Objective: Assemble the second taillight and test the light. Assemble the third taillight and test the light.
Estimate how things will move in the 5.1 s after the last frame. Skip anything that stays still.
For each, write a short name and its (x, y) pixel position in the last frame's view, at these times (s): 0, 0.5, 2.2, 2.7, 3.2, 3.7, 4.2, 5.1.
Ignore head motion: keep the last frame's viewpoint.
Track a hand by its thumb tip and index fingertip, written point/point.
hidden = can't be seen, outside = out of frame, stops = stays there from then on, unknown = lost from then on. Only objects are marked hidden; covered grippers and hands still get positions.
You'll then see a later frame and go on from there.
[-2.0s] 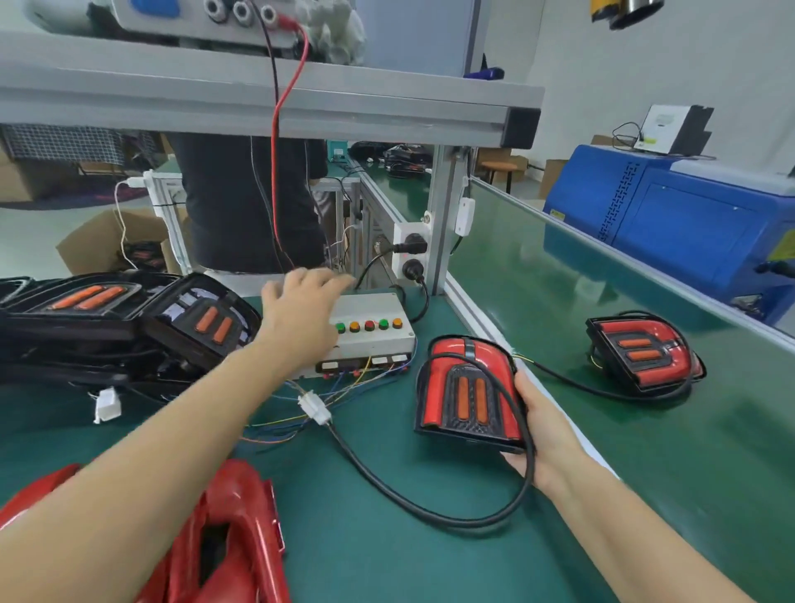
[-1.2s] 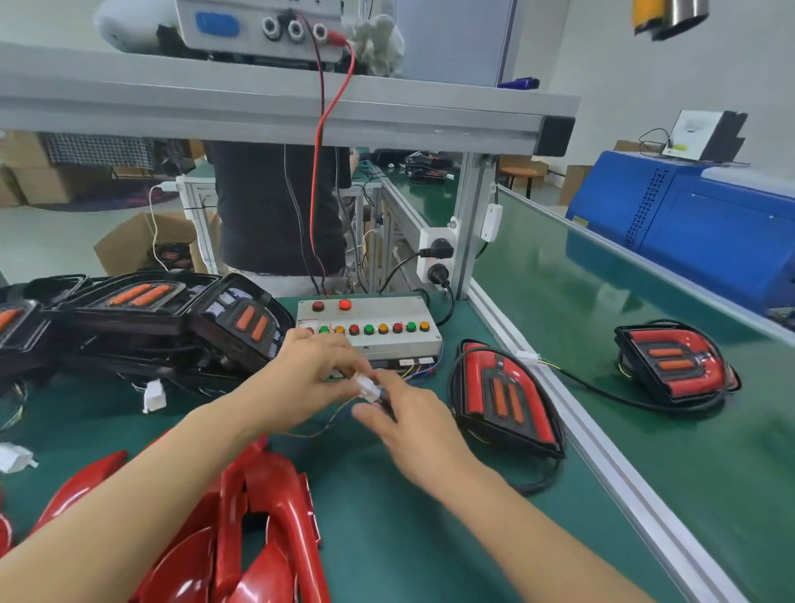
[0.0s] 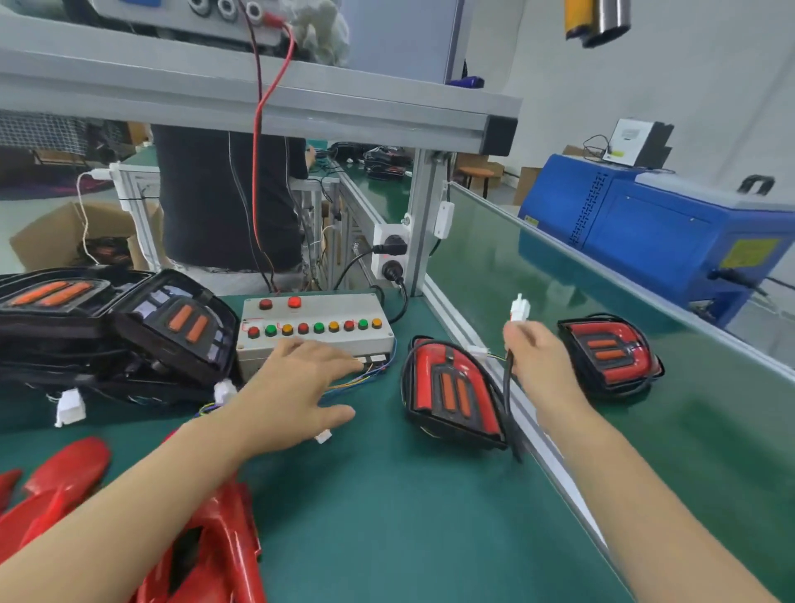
red and black taillight with cable: (453, 393) (447, 396) hidden hidden hidden hidden hidden (676, 414)
black taillight housing with orange strips and cable: (52, 300) (52, 300) (52, 300) (52, 300) (61, 254) (241, 295) (238, 321) (391, 373)
left hand: (359, 401)/(369, 356) (417, 413)/(429, 397) (153, 372)/(153, 378) (25, 367)/(18, 262) (42, 298)/(54, 262) (233, 353)/(274, 330) (21, 356)/(50, 343) (130, 395)/(164, 391)
right hand: (510, 325)/(498, 338) (449, 384)/(453, 396) (406, 401)/(398, 388) (212, 500)/(223, 471) (259, 434)/(258, 418) (271, 286)/(247, 283) (288, 301)/(235, 304) (435, 329)/(389, 351)

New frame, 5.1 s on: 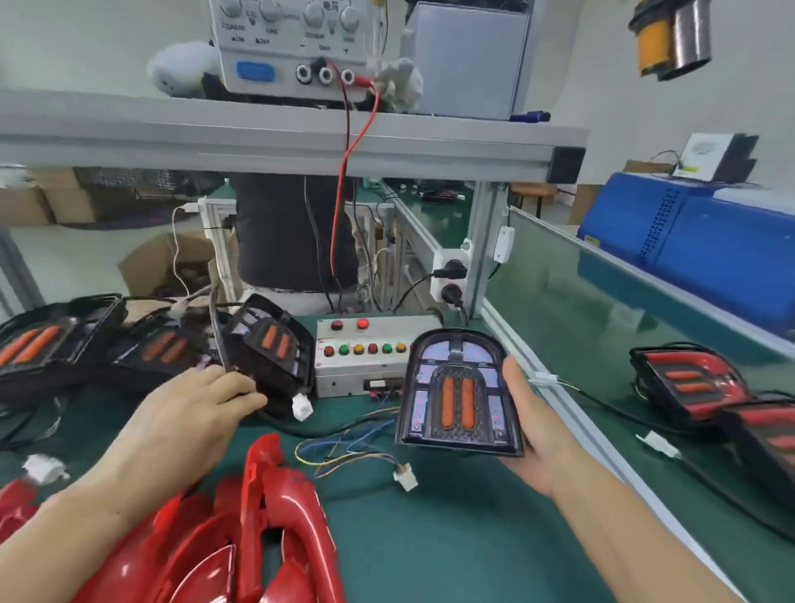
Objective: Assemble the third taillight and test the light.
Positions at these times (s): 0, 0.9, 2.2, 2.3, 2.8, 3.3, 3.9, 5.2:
black taillight housing with orange strips and cable: (457, 398) (449, 446) (456, 446) (453, 448) (449, 456) (446, 460) (430, 458) (439, 445)
curved red plastic lens: (302, 516) (303, 519) (477, 390) (470, 397) (463, 415) (464, 414) (443, 409) (448, 413)
left hand: (233, 406)/(256, 404) (294, 518)/(328, 470) (407, 382)/(402, 396) (409, 393)/(397, 398) (432, 372)/(427, 385) (437, 375)/(424, 383) (408, 360)/(398, 360) (143, 383)/(120, 355)
right hand: (502, 356)/(454, 376) (464, 401)/(475, 386) (514, 404)/(506, 385) (503, 409)/(491, 392) (484, 452)/(466, 424) (478, 469)/(469, 471) (455, 467)/(449, 465) (457, 459)/(453, 472)

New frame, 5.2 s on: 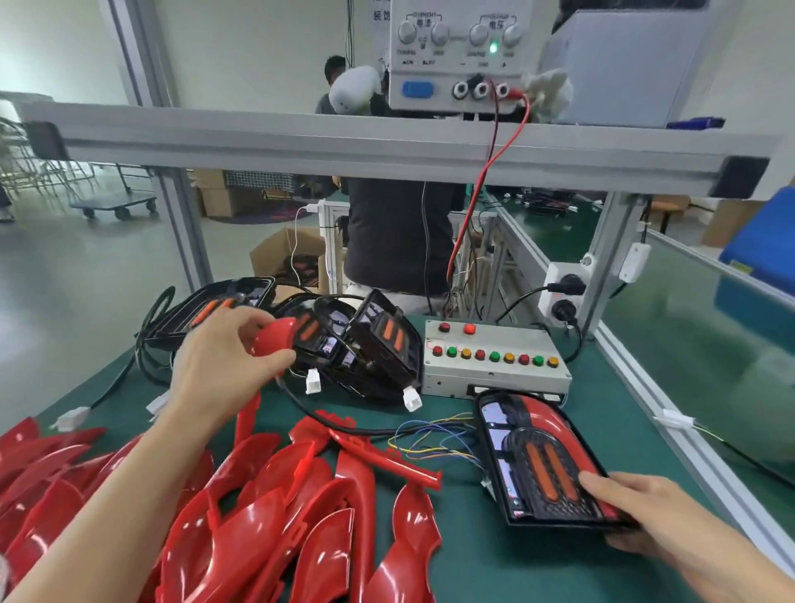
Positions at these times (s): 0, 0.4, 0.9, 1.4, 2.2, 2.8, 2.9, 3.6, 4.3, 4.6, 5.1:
black taillight housing with orange strips and cable: (547, 463) (548, 463) (547, 476) (552, 453) (564, 436) (587, 427) (585, 430) (582, 410) (646, 434) (774, 373) (643, 442)
curved red plastic lens: (563, 431) (565, 430) (568, 432) (572, 433) (581, 407) (604, 396) (602, 400) (603, 382) (692, 422) outside (686, 437)
curved red plastic lens: (265, 354) (434, 352) (531, 396) (511, 430) (514, 424) (519, 414) (517, 416) (518, 397) (591, 386) (724, 329) (603, 415)
left hand: (295, 352)/(281, 327) (464, 282)/(451, 274) (530, 333)/(526, 350) (494, 392)/(498, 402) (511, 390)/(505, 392) (516, 359)/(519, 366) (514, 363)/(514, 371) (509, 350)/(523, 353) (592, 366)/(625, 358) (486, 375)/(504, 373) (324, 384)/(340, 377)
right hand: (569, 481)/(561, 493) (579, 472)/(568, 479) (537, 424)/(538, 396) (519, 457)/(522, 423) (600, 460)/(597, 499) (556, 493)/(536, 480) (554, 497)/(529, 486) (534, 463)/(530, 462) (754, 410)/(597, 380) outside/(792, 309) (688, 401)/(654, 410)

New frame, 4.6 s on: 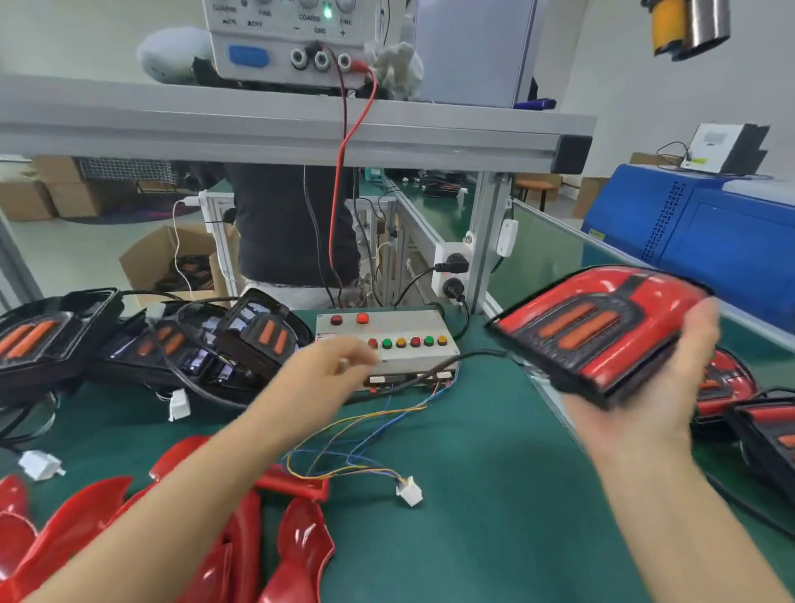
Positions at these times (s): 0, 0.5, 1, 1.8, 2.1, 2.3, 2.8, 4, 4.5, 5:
black taillight housing with orange strips and cable: (599, 329) (515, 406) (501, 410) (520, 427) (520, 417) (517, 416) (515, 415) (522, 407) (516, 418) (510, 422)
curved red plastic lens: (646, 326) (552, 393) (537, 401) hidden hidden hidden hidden (549, 406) (550, 413) (540, 405)
curved red plastic lens: (565, 293) (486, 385) (472, 390) (483, 398) (491, 390) (490, 389) (490, 387) (499, 374) (490, 389) (472, 404)
white test connector with colored wires: (409, 491) (409, 491) (409, 491) hidden hidden hidden (368, 404) (381, 376) (376, 383) (387, 402)
left hand: (370, 367)/(386, 362) (190, 407)/(211, 395) (189, 339)/(212, 316) (418, 497)/(416, 498) (409, 486)/(386, 500) (395, 493)/(378, 509) (369, 420)/(373, 395) (371, 375)/(386, 378) (379, 380)/(379, 372) (387, 389)/(379, 385)
right hand: (706, 298)/(612, 270) (551, 360)/(526, 373) (538, 381)/(531, 392) (494, 287)/(484, 287) (518, 297)/(510, 300) (526, 300)/(528, 282) (526, 297)/(525, 277) (396, 372)/(389, 383) (553, 408)/(584, 411) (525, 427)/(521, 423)

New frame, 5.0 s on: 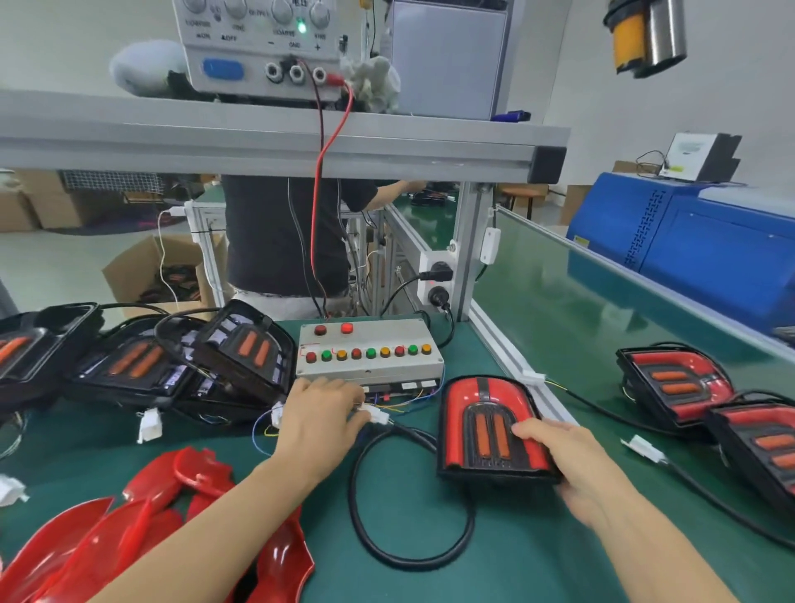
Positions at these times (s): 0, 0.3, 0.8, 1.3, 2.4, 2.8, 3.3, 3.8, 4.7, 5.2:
black taillight housing with orange strips and cable: (492, 430) (502, 416) (477, 436) (485, 433) (501, 426) stops
curved red plastic lens: (523, 413) (539, 400) (507, 409) (519, 409) (535, 404) (533, 406) (535, 405) (536, 402) (535, 404) (530, 407)
curved red plastic lens: (456, 413) (470, 392) (440, 412) (447, 409) (466, 401) stops
left hand: (370, 400)/(363, 395) (365, 400)/(356, 397) (311, 370)/(327, 359) (303, 373)/(315, 339) (404, 382)/(408, 332) (426, 396)/(409, 341) (407, 396)/(409, 342) (403, 399)/(411, 343) (396, 372)/(411, 341) (372, 366)/(392, 320)
right hand: (508, 434)/(504, 431) (522, 431)/(507, 406) (500, 434)/(475, 420) (529, 401)/(489, 402) (550, 405)/(514, 396) (550, 400)/(507, 396) (546, 402)/(507, 394) (548, 401)/(506, 394) (546, 398)/(505, 396) (534, 400)/(500, 403)

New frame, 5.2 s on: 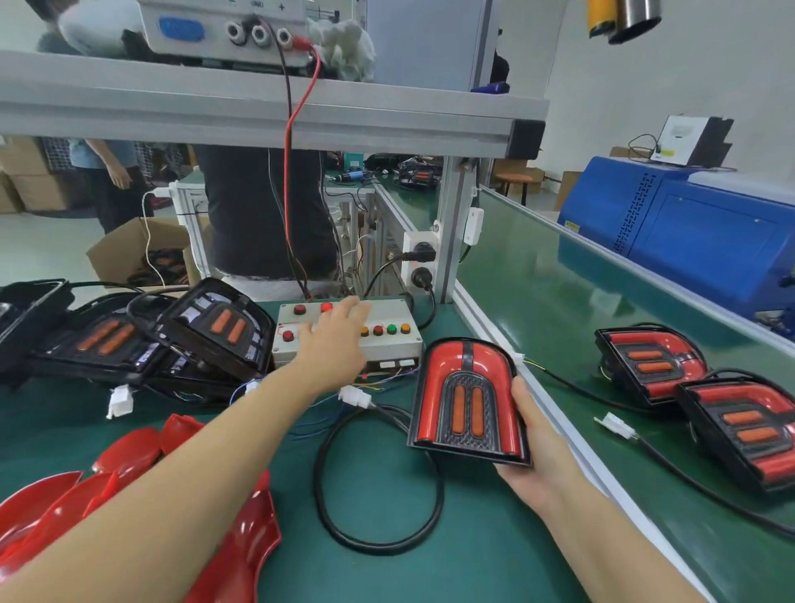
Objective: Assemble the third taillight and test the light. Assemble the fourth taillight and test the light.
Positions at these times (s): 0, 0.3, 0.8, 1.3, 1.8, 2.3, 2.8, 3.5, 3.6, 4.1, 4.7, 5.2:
black taillight housing with orange strips and cable: (468, 402) (463, 402) (489, 406) (483, 408) (478, 405) (467, 400) (548, 338) (676, 322) (674, 326) (692, 332) (630, 305) (630, 305)
curved red plastic lens: (502, 383) (495, 390) (494, 397) (494, 397) (495, 389) (495, 383) (576, 324) hidden hidden hidden hidden hidden
curved red plastic lens: (436, 380) (430, 385) (437, 385) (443, 384) (450, 384) (436, 381) (507, 318) hidden hidden hidden hidden hidden
white test connector with colored wires: (350, 395) (352, 400) (355, 360) (308, 348) hidden hidden hidden hidden hidden hidden (331, 402) (326, 401)
left hand: (349, 344)/(370, 298) (348, 395)/(363, 382) (339, 369)/(355, 353) (290, 358)/(308, 348) (364, 402)/(378, 383) (384, 459)/(396, 413) (367, 409)/(383, 381) (370, 428)/(381, 395) (371, 429)/(381, 395) (375, 431)/(382, 398) (332, 377)/(347, 363) (206, 301)/(188, 315)
right hand: (508, 376)/(476, 381) (495, 376)/(482, 396) (362, 373)/(363, 353) (374, 356)/(383, 364) (498, 352)/(515, 344) (481, 396)/(503, 422) (559, 349)/(543, 353) (701, 322)/(714, 345) (691, 328)/(734, 353) (641, 356)/(656, 328) (535, 371)/(523, 330) (380, 416)/(371, 369)

